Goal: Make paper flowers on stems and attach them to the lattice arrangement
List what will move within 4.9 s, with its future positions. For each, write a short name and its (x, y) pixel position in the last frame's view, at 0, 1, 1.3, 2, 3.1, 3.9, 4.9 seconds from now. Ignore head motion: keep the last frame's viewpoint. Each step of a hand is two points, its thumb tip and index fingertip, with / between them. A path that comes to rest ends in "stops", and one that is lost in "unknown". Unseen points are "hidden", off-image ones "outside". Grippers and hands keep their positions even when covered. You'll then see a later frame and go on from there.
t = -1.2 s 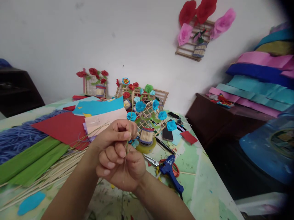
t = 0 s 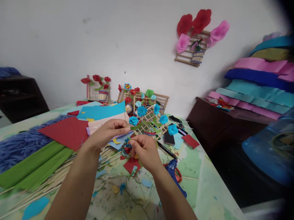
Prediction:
thin green flower stem: (126, 131) (144, 155) (138, 163) (132, 172) (132, 166) (134, 169) (135, 172)
left hand: (131, 129)/(124, 135) (141, 151)/(136, 155) (143, 160)/(137, 163) (135, 167)/(131, 171) (135, 167)/(131, 171) (137, 174)/(133, 177) (137, 173)/(134, 177)
right hand: (130, 142)/(129, 149) (152, 153)/(149, 158) (136, 165)/(135, 173) (134, 176)/(133, 180) (140, 174)/(138, 176) (143, 172)/(141, 165) (137, 178)/(137, 180)

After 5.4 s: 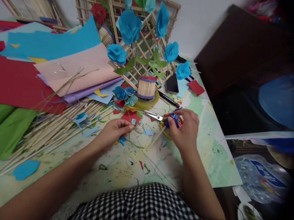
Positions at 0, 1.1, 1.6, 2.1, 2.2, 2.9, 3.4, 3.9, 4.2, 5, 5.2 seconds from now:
thin green flower stem: (131, 125) (128, 119) (125, 116) stops
blue hot glue gun: (173, 121) (183, 117) (149, 140) (145, 139) stops
left hand: (135, 127)/(131, 130) (132, 122)/(129, 125) (130, 118)/(127, 122) stops
right hand: (170, 118)/(173, 115) (179, 129)/(181, 120) (146, 153)/(146, 144) (144, 152)/(144, 148) (144, 149)/(144, 149) (143, 150)/(144, 148) (143, 151)/(143, 149) (142, 152)/(145, 149) (141, 152)/(144, 149) (142, 149)/(146, 149) (142, 148)/(147, 149)

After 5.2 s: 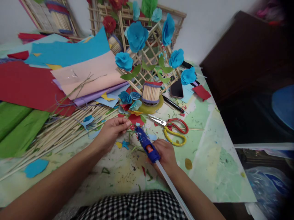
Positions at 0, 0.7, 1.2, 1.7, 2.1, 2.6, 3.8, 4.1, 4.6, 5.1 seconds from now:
thin green flower stem: (130, 122) (130, 124) (133, 131) (130, 126) (131, 128) (131, 128) (132, 130) (131, 133) (129, 135) (128, 135)
blue hot glue gun: (147, 145) (179, 123) (180, 126) stops
left hand: (133, 123)/(130, 126) (132, 124)/(130, 125) (135, 128)/(132, 130) (131, 124)/(129, 125) (132, 124)/(130, 127) (132, 124)/(130, 126) (132, 126)/(127, 129) (131, 130)/(128, 131) (131, 130)/(120, 137) (130, 133)/(119, 141)
right hand: (145, 154)/(150, 155) (175, 129)/(181, 127) (150, 128)/(147, 126) (137, 125)/(134, 127) (136, 126)/(135, 130) (136, 127)/(135, 131) (134, 129)/(134, 133) (134, 132)/(132, 135) (132, 137)/(129, 139) (131, 139)/(129, 140)

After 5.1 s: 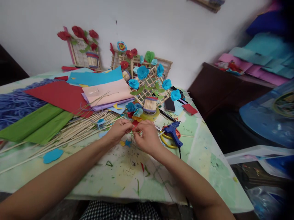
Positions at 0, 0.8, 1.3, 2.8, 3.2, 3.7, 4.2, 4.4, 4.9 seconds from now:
thin green flower stem: (133, 128) (130, 125) (132, 126) (136, 123) (137, 125) (137, 125) (133, 123) (136, 124) (136, 124)
left hand: (135, 126)/(127, 132) (133, 122)/(124, 128) (134, 120)/(132, 125) (135, 120)/(129, 127) (138, 123)/(133, 129) (138, 122)/(133, 129) (134, 118)/(129, 126) (137, 123)/(135, 124) (139, 126)/(136, 126)
right hand: (135, 132)/(133, 134) (132, 134)/(132, 134) (133, 134)/(134, 137) (137, 129)/(133, 128) (137, 126)/(136, 132) (137, 128)/(135, 132) (135, 130)/(136, 134) (137, 127)/(137, 134) (138, 127)/(139, 136)

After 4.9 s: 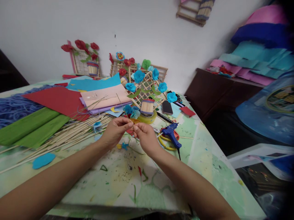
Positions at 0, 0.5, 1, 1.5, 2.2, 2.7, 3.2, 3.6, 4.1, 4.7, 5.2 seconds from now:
thin green flower stem: (132, 123) (130, 121) (132, 122) (115, 110) (108, 103) (127, 117) (129, 121) (125, 118) (116, 105) (113, 104) (110, 105)
narrow green paper strip: (137, 152) (137, 152) (137, 152) (137, 152) (137, 152) (137, 152) (137, 152) (137, 152) (137, 152) (131, 146) (132, 135)
left hand: (135, 124)/(132, 126) (131, 121)/(128, 122) (132, 124)/(132, 123) (107, 100)/(106, 101) (108, 103)/(107, 103) (121, 112)/(122, 112) (129, 120)/(130, 121) (123, 112)/(124, 113) (117, 109)/(117, 106) (111, 107)/(112, 105) (110, 106)/(112, 105)
right hand: (134, 127)/(135, 136) (133, 129)/(133, 132) (133, 127)/(135, 134) (133, 125)/(135, 132) (135, 149)/(135, 150) (145, 117)/(146, 120) (136, 125)/(136, 125) (132, 132)/(131, 134) (131, 138)/(132, 141) (135, 151)/(132, 153) (128, 135)/(127, 137)

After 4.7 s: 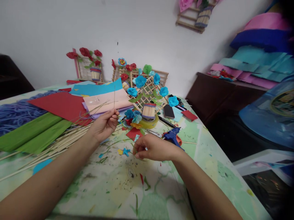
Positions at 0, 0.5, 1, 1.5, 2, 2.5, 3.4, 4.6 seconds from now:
thin green flower stem: (114, 109) (112, 110) (125, 140) (126, 140) (125, 138) (125, 137) (125, 146) (125, 146)
blue hot glue gun: (173, 136) (173, 136) (173, 136) (173, 136) (173, 136) (173, 136) (172, 135) (166, 132)
narrow green paper strip: (133, 153) (133, 141) (136, 146) (138, 145) (133, 146) (126, 144) (138, 151) (139, 154)
left hand: (113, 111)/(114, 110) (112, 111)/(114, 110) (135, 128)/(137, 129) (135, 131)/(137, 127) (133, 129)/(134, 124) (130, 127)/(130, 125) (137, 136)/(138, 132) (136, 133)/(136, 132)
right hand: (137, 157)/(134, 159) (130, 140)/(129, 142) (137, 126)/(136, 130) (134, 133)/(135, 130) (134, 137)/(134, 131) (130, 149)/(130, 146) (167, 142)/(176, 139) (161, 140)/(164, 136)

